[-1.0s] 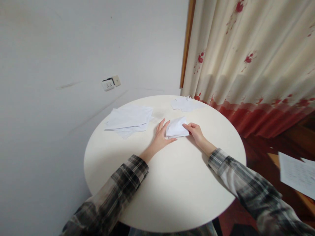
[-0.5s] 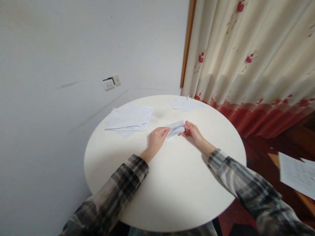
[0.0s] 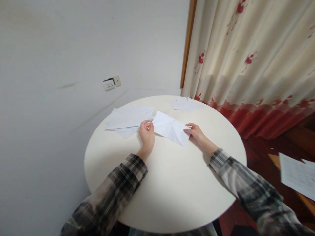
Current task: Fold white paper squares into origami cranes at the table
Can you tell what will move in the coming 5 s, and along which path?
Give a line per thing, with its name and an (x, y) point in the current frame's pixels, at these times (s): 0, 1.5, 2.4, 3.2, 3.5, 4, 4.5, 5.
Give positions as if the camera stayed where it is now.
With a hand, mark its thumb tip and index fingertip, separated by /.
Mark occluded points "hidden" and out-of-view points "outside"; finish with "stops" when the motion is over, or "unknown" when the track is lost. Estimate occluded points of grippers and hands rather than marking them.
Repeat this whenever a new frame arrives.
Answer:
folded white origami paper: (171, 128) (175, 143) (175, 143) (175, 142) (175, 142) (176, 142) (177, 140) (177, 139)
left hand: (153, 124)/(150, 120) (178, 144)/(179, 137) (177, 145)/(179, 137) (178, 145)/(178, 136) (178, 145)/(179, 136) (178, 144)/(178, 136) (177, 145)/(172, 133) (176, 143)/(175, 134)
right hand: (184, 131)/(185, 127) (183, 138)/(181, 131) (182, 137)/(181, 131) (183, 137)/(182, 132) (182, 138)/(182, 131) (183, 140)/(183, 132) (187, 135)/(190, 134) (184, 136)/(187, 129)

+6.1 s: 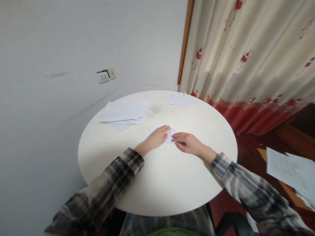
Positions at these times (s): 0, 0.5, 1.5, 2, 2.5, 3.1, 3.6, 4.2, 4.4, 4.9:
folded white origami paper: (168, 136) (166, 137) (171, 133) (171, 134) (171, 133) (168, 132) (166, 129) (169, 123) (170, 124) (176, 122)
left hand: (167, 134)/(171, 129) (170, 135)/(174, 132) (172, 138)/(173, 128) (172, 138)/(172, 128) (172, 138)/(172, 128) (175, 141)/(174, 129) (167, 134)/(174, 129) (168, 125)/(168, 124) (170, 127)/(168, 126) (167, 127)/(169, 132)
right hand: (178, 144)/(171, 143) (177, 144)/(171, 143) (177, 136)/(175, 130) (187, 143)/(179, 129) (181, 130)/(179, 128) (179, 128)/(180, 126) (181, 127)/(182, 124) (175, 133)/(174, 128) (177, 131)/(175, 130) (185, 123)/(185, 124)

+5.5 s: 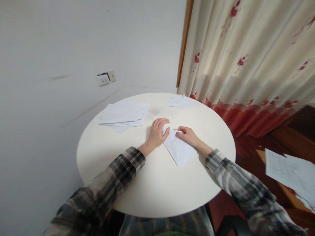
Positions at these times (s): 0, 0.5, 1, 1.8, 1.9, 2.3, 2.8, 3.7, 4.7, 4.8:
folded white origami paper: (177, 146) (176, 146) (170, 135) (173, 135) (173, 136) (174, 134) (171, 135) stops
left hand: (168, 128)/(170, 124) (172, 134)/(173, 132) (164, 128)/(163, 125) (169, 136)/(171, 132) (170, 136)/(172, 132) (171, 137)/(172, 130) (165, 133)/(169, 130) (169, 134)/(169, 129) (170, 135)/(171, 129) (170, 136)/(172, 129)
right hand: (177, 134)/(178, 135) (174, 135)/(175, 128) (178, 132)/(181, 123) (180, 132)/(184, 119) (180, 132)/(184, 119) (179, 132)/(184, 118) (181, 137)/(174, 135) (180, 138)/(175, 139) stops

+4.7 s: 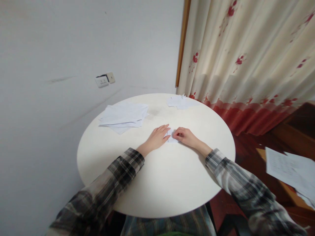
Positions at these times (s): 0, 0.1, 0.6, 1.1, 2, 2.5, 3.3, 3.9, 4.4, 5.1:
right hand: (175, 137)/(174, 139) (175, 137)/(173, 138) (175, 136)/(174, 136) (177, 135)/(174, 135) (176, 135)/(174, 136) (178, 136)/(175, 135) (175, 137)/(174, 133) stops

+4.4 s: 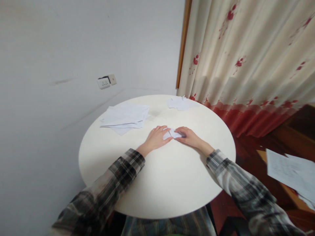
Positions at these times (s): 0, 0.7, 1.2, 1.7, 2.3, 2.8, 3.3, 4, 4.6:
left hand: (172, 138)/(171, 130) (172, 139)/(171, 130) (169, 139)/(171, 130) (168, 138)/(171, 130) (167, 136)/(170, 128) (164, 132)/(169, 127) (166, 131)/(170, 128) stops
right hand: (176, 139)/(175, 133) (177, 137)/(175, 132) (177, 137)/(175, 132) (177, 138)/(175, 132) (182, 134)/(175, 131) (180, 132)/(178, 123) (179, 135)/(175, 130) (179, 135)/(175, 128) (179, 132)/(176, 124)

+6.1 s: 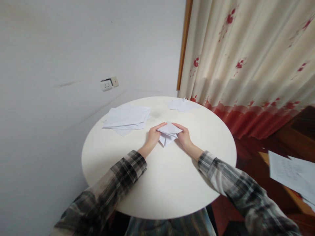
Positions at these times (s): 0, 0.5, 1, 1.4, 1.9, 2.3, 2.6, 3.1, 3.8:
folded white origami paper: (169, 132) (168, 132) (167, 134) (165, 133) (169, 136) (169, 136) (171, 140) (172, 142) (175, 143)
left hand: (161, 132)/(167, 124) (161, 130)/(165, 123) (160, 129)/(163, 126) (160, 127)/(162, 127) (160, 131)/(166, 127) (167, 134)/(166, 126) (169, 137)/(170, 134) (170, 137)/(170, 135) (172, 136)/(172, 138)
right hand: (175, 130)/(171, 125) (177, 131)/(172, 124) (177, 133)/(171, 127) (174, 129)/(170, 126) (174, 133)/(175, 125) (174, 132)/(176, 124) (173, 136)/(172, 132) (174, 131)/(175, 133) (175, 130)/(176, 133)

